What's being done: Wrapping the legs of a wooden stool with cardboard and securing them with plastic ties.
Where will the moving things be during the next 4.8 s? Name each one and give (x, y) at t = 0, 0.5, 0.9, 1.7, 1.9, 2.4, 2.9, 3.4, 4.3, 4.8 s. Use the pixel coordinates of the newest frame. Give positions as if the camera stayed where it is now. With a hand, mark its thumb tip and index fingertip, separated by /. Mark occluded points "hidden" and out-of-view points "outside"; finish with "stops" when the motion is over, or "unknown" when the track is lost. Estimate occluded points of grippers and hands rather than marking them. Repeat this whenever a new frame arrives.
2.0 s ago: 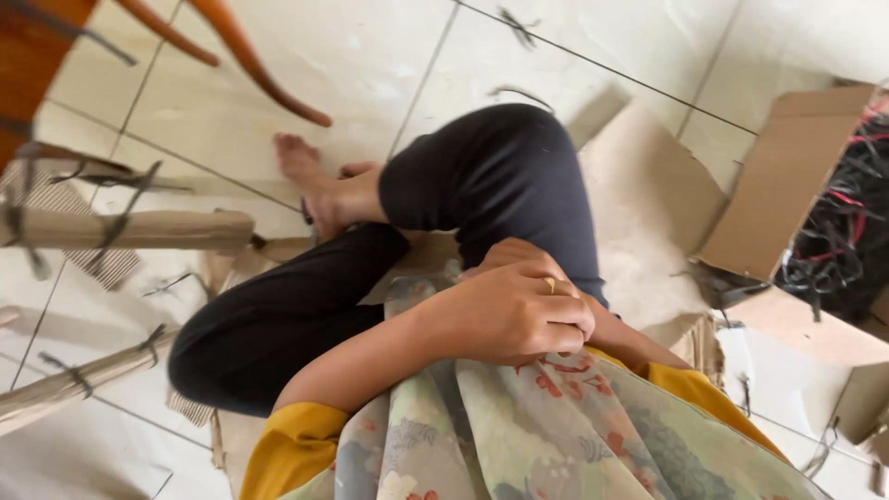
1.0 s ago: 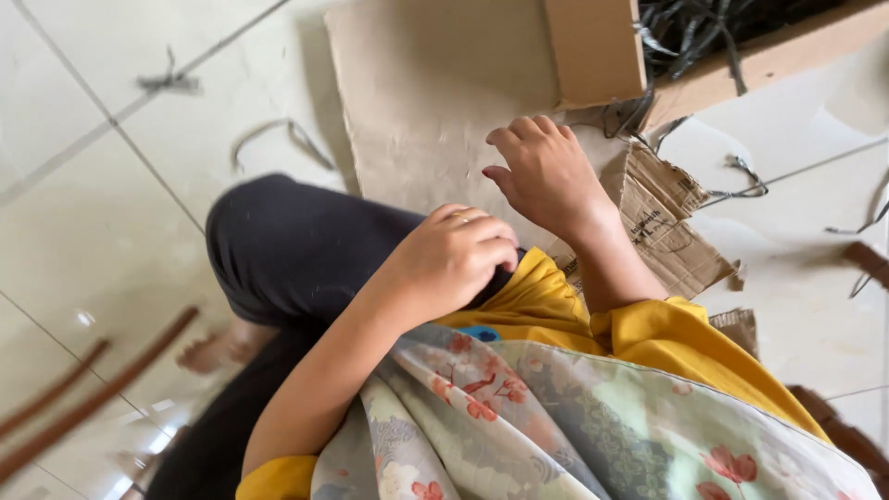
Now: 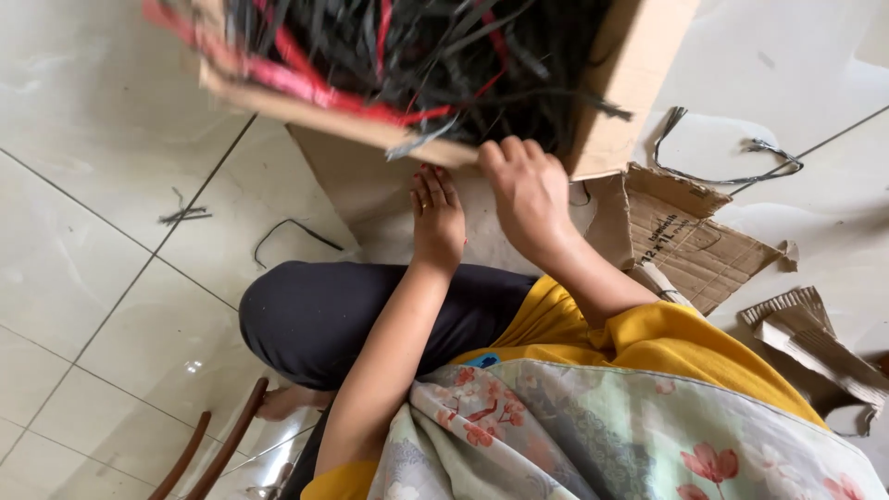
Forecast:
cardboard box of plastic ties: (431, 69) (444, 88) (368, 83) (267, 73) (242, 112) stops
corrugated cardboard strip: (104, 492) (104, 492) (104, 492) (104, 492) (104, 492) (104, 492) (104, 492) (104, 492) (104, 492) (285, 496)
red plastic tie: (313, 90) (313, 90) (313, 90) (266, 242) (262, 212) (352, 188) outside outside (244, 407) (240, 404)
red plastic tie: (285, 49) (285, 49) (285, 49) (199, 59) (186, 128) (282, 89) (55, 443) outside (157, 499) outside
black plastic tie: hidden hidden hidden hidden (23, 320) outside outside outside (167, 444) (172, 443)
left hand: (456, 236)/(439, 172) (446, 261)/(446, 243) (393, 234)/(385, 234) (350, 281)/(333, 249) (310, 295)/(206, 236) (292, 212)/(179, 163) (186, 451)/(45, 440) outside (302, 363)/(302, 354) (272, 378)/(273, 369)
right hand: (491, 171)/(493, 168) (454, 224)/(441, 226) (407, 201)/(411, 204) (224, 187)/(168, 176) (237, 211)/(182, 218) (288, 137)/(281, 120) outside outside (247, 396)/(233, 386) (267, 391)/(259, 392)

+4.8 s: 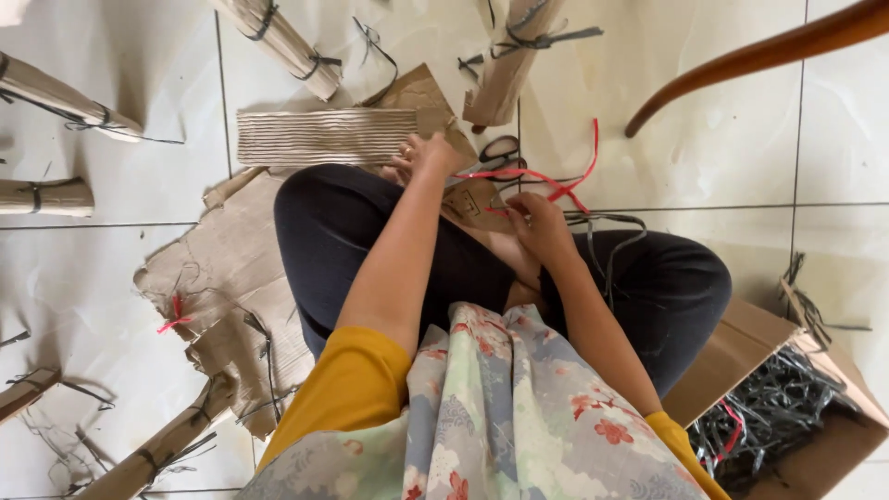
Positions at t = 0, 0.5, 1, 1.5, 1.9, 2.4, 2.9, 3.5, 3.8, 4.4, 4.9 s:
wooden stool with curved legs: (757, 53) (757, 53) (757, 53) (757, 53) (757, 53) outside outside outside outside (799, 91) (799, 91)
corrugated cardboard strip: (340, 139) (384, 135) (468, 165) (669, 256) (711, 156) (782, 132) (752, 148) (712, 177) (673, 186) (570, 93) (540, 43)
red plastic tie: (500, 174) (500, 174) (500, 174) (500, 174) (500, 174) (500, 174) (500, 174) (500, 174) (500, 174) (500, 174) (523, 195)
left hand: (456, 161)/(439, 140) (489, 184)/(482, 170) (522, 222)/(535, 215) (622, 245)/(650, 215) (536, 119)/(490, 65) (502, 77)/(498, 71) (455, 54)/(441, 17) (450, 39)/outside (467, 48)/(456, 20) (483, 193)/(485, 168) (492, 200)/(483, 201)
right hand: (509, 214)/(508, 202) (506, 205)/(517, 172) (509, 200)/(562, 156) (627, 231)/(657, 230) (849, 96)/(878, 67) (811, 58)/(836, 23) (729, 90)/(758, 61) (711, 100)/(746, 71) (686, 115)/(735, 112) (581, 126)/(615, 89) (538, 215)/(538, 203)

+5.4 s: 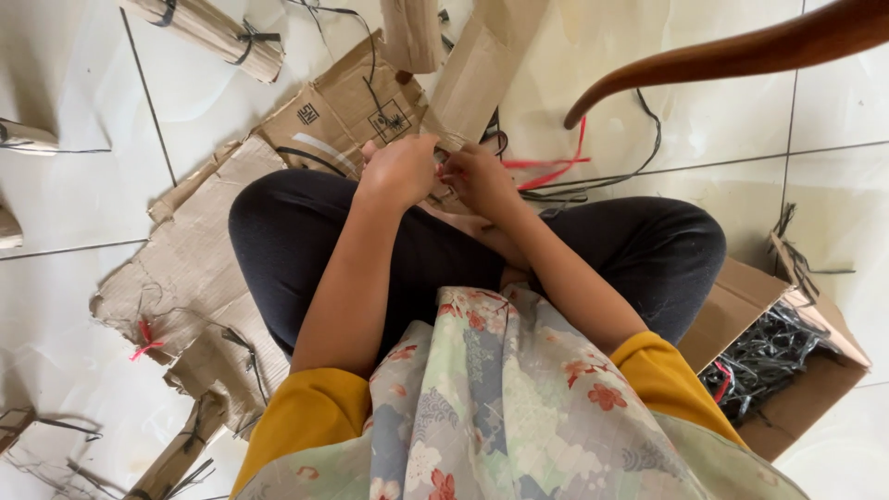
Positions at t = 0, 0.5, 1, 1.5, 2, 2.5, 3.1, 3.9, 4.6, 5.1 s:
wooden stool with curved legs: (750, 49) (750, 49) outside outside outside outside stops
red plastic tie: (447, 169) (437, 94) (461, 52) (478, 49) outside outside outside (353, 72) (392, 41) (432, 45)
left hand: (433, 167)/(428, 160) (385, 81)/(399, 85) (434, 8)/outside (452, 24)/(430, 5) (422, 42)/outside (441, 54)/outside (411, 27)/outside (390, 66)/(400, 54) (439, 66)/(441, 62) (444, 67)/(439, 59)
right hand: (444, 181)/(450, 175) (507, 119)/(500, 114) (522, 91)/(517, 91) (523, 82)/(519, 80) (528, 46)/(529, 45) (522, 64)/(513, 71) (415, 61)/(431, 36) (408, 32)/(424, 26) (436, 49)/(436, 38) (463, 92)/(461, 99)

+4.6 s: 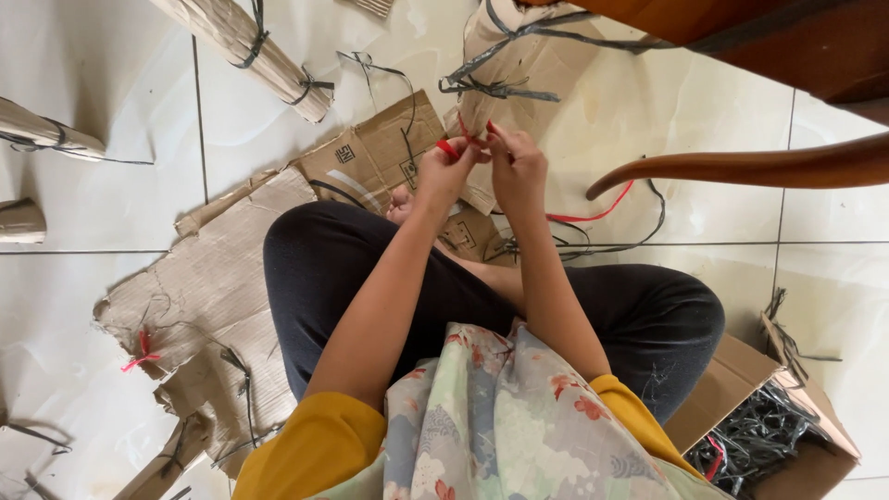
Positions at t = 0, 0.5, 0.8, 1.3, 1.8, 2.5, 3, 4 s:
red plastic tie: (467, 137) (497, 146) (495, 153) (496, 156) (492, 166) (487, 147) (482, 150) (488, 162)
left hand: (482, 148)/(484, 145) (488, 151)/(484, 143) (496, 146)/(493, 142) (493, 151)/(490, 148) (493, 164)/(487, 152) (488, 169)/(486, 159) (471, 167)/(476, 153) (479, 175)/(488, 161)
right hand: (486, 137)/(487, 128) (506, 177)/(503, 183) (487, 192)/(477, 199) (513, 156)/(506, 158) (490, 187)/(490, 188) (491, 153)/(506, 141) (484, 155)/(492, 147) (500, 159)/(492, 169)

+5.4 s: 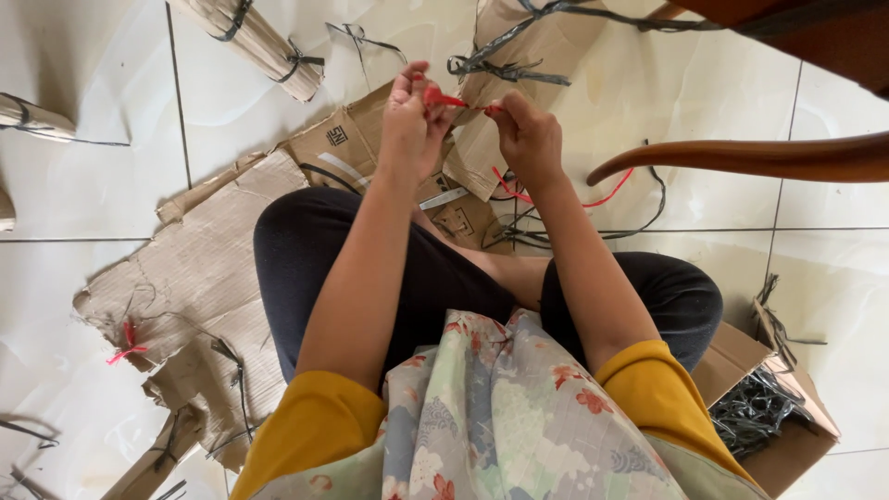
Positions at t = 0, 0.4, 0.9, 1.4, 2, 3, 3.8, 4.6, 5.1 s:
red plastic tie: (458, 103) (466, 109) (464, 111) (463, 112) (468, 118) (466, 126) (466, 113) (473, 115) (475, 107)
left hand: (421, 77)/(424, 60) (457, 129)/(454, 121) (459, 113)/(452, 105) (460, 115)/(459, 119) (467, 120)/(461, 112) (471, 137)/(465, 118) (461, 123)/(463, 126) (461, 122)/(460, 115) (473, 122)/(468, 117)
right hand: (493, 110)/(500, 115) (479, 116)/(481, 121) (486, 123)/(485, 122) (499, 98)/(499, 98) (478, 137)/(480, 138) (468, 129)/(473, 122) (470, 114)/(471, 113) (480, 116)/(493, 106) (472, 127)/(482, 111)

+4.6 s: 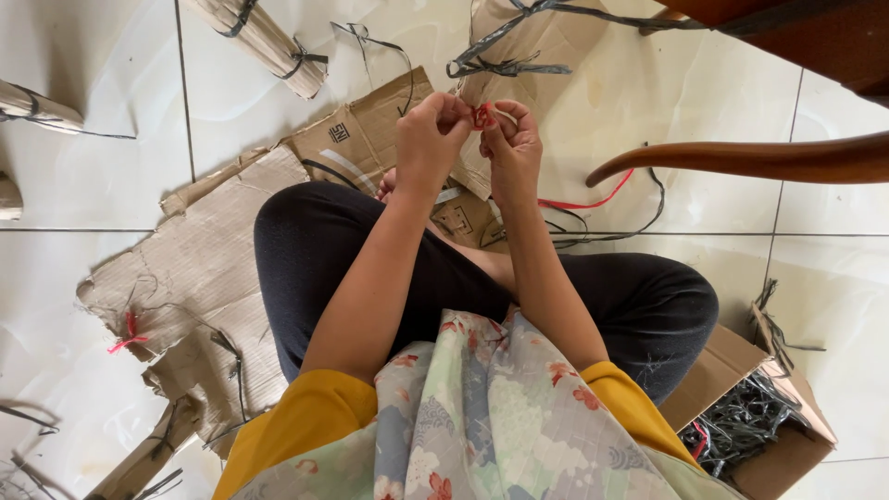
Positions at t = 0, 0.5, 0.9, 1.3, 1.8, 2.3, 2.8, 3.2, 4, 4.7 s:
red plastic tie: (583, 206) (583, 206) (583, 206) (583, 206) (583, 206) (589, 203) (578, 210) (570, 225) (606, 208) (607, 242)
left hand: (469, 122)/(467, 115) (480, 122)/(476, 117) (470, 121)/(469, 120) (464, 110)/(468, 112) (460, 109)/(466, 111) (462, 170)/(464, 167) (494, 191)/(491, 170) (479, 163)/(488, 162) (519, 157)/(521, 151) (491, 186)/(468, 116)
right hand: (488, 116)/(501, 107) (479, 128)/(490, 112) (485, 125)/(483, 123) (488, 116)/(488, 120) (488, 105)/(488, 106) (520, 205)/(526, 194) (495, 193)/(498, 192) (494, 186)/(493, 190) (599, 206)/(595, 202) (612, 234)/(609, 228)

